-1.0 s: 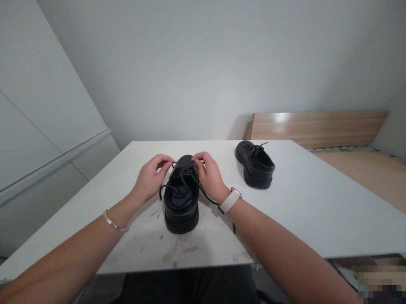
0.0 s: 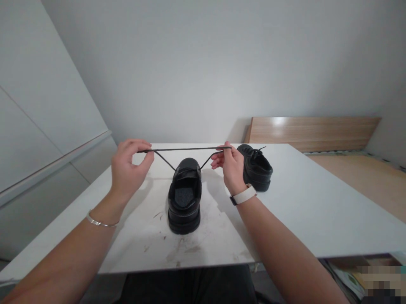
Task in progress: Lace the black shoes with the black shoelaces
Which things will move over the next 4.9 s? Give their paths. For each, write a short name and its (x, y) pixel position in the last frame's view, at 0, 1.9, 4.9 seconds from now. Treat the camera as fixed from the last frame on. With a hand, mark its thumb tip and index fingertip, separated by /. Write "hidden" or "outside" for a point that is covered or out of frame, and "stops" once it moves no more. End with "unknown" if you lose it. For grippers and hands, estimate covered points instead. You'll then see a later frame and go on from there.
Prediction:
black leather shoe: (185, 196) (183, 205) (177, 190)
black shoelace: (187, 149) (96, 201) (96, 201)
left hand: (152, 150)/(152, 151) (140, 214)/(144, 196) (176, 207)/(173, 200)
right hand: (228, 137)/(217, 148) (167, 181)/(171, 180) (294, 184)/(289, 172)

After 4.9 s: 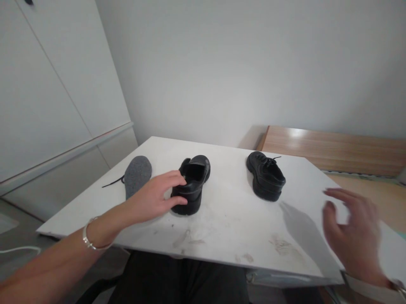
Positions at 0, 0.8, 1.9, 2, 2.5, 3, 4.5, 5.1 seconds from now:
black leather shoe: (192, 183) (161, 157) (170, 157) stops
black leather shoe: (266, 176) (228, 172) (199, 193) stops
black shoelace: (270, 162) (270, 162) hidden hidden hidden hidden (202, 170) (198, 173)
left hand: (189, 199)/(186, 192) (158, 162)/(159, 154) (199, 165)/(200, 164) (199, 165)/(200, 164) (201, 166)/(205, 165) (200, 166)/(205, 164) (200, 168)/(203, 169) (206, 176)/(204, 168)
right hand: (308, 197)/(304, 185) (218, 185)/(222, 192) (198, 173)/(199, 168) (199, 172)/(200, 170) (199, 176)/(200, 171) (198, 175)/(197, 172) (204, 171)/(204, 171) (204, 177)/(202, 172)

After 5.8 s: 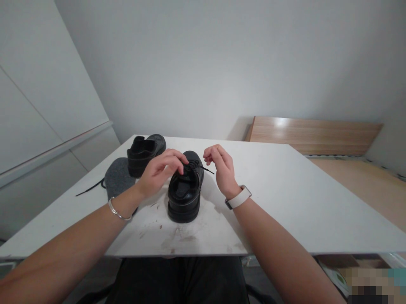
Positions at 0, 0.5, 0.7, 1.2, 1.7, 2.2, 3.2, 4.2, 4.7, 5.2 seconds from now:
black shoelace: (197, 166) (187, 166) (187, 165) (187, 164) (188, 163) (188, 165) (188, 164) (187, 164) (189, 163) (192, 162)
left hand: (177, 161)/(182, 173) (183, 164)/(177, 168) (182, 163)/(178, 166) (180, 156)/(172, 156) (176, 158)/(172, 147) (174, 154)/(175, 161) (180, 160)/(178, 162) (177, 157)/(174, 157) (178, 162)/(177, 163) (174, 157)/(177, 167)
right hand: (211, 149)/(206, 158) (190, 167)/(195, 168) (191, 166)/(195, 167) (192, 163)/(198, 161) (202, 155)/(207, 148) (200, 154)/(199, 160) (196, 161)/(196, 163) (198, 155)/(200, 161) (202, 161)/(203, 152) (215, 151)/(215, 147)

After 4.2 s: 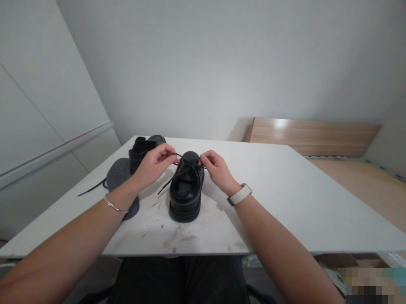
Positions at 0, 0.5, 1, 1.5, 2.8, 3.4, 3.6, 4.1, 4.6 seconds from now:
left hand: (179, 157)/(175, 157) (179, 162)/(178, 163) (176, 157)/(178, 167) (178, 153)/(178, 158) (182, 162)/(181, 162) (181, 160)/(178, 158) (182, 161)/(176, 154) (179, 163)/(180, 161) (179, 158)/(172, 166)
right hand: (199, 155)/(201, 161) (203, 161)/(204, 152) (216, 151)/(215, 147) (204, 156)/(202, 155) (199, 163)/(197, 162) (199, 163)/(200, 157) (208, 162)/(206, 156) (201, 159)/(203, 161) (210, 152)/(211, 157)

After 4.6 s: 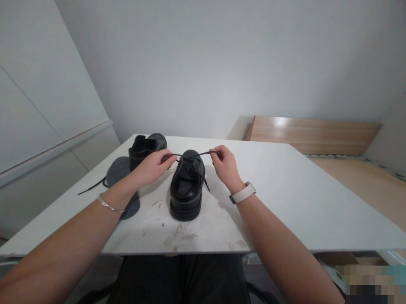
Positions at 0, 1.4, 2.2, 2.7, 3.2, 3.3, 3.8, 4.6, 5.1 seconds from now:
black shoelace: (191, 160) (183, 169) (188, 166) (187, 164) (186, 166) (186, 166) (187, 157) (187, 161) (175, 139)
left hand: (179, 157)/(172, 165) (176, 151)/(175, 163) (182, 159)/(183, 160) (181, 159)/(184, 159) (172, 150)/(175, 152) (178, 154)/(180, 153) (171, 151)/(171, 155) (171, 159)/(170, 159) (113, 128)/(106, 122)
right hand: (210, 150)/(211, 155) (205, 154)/(192, 163) (199, 162)/(197, 162) (197, 161)/(196, 161) (196, 162)/(196, 162) (195, 162)/(194, 161) (204, 159)/(200, 154) (204, 160)/(204, 160) (244, 132)/(245, 136)

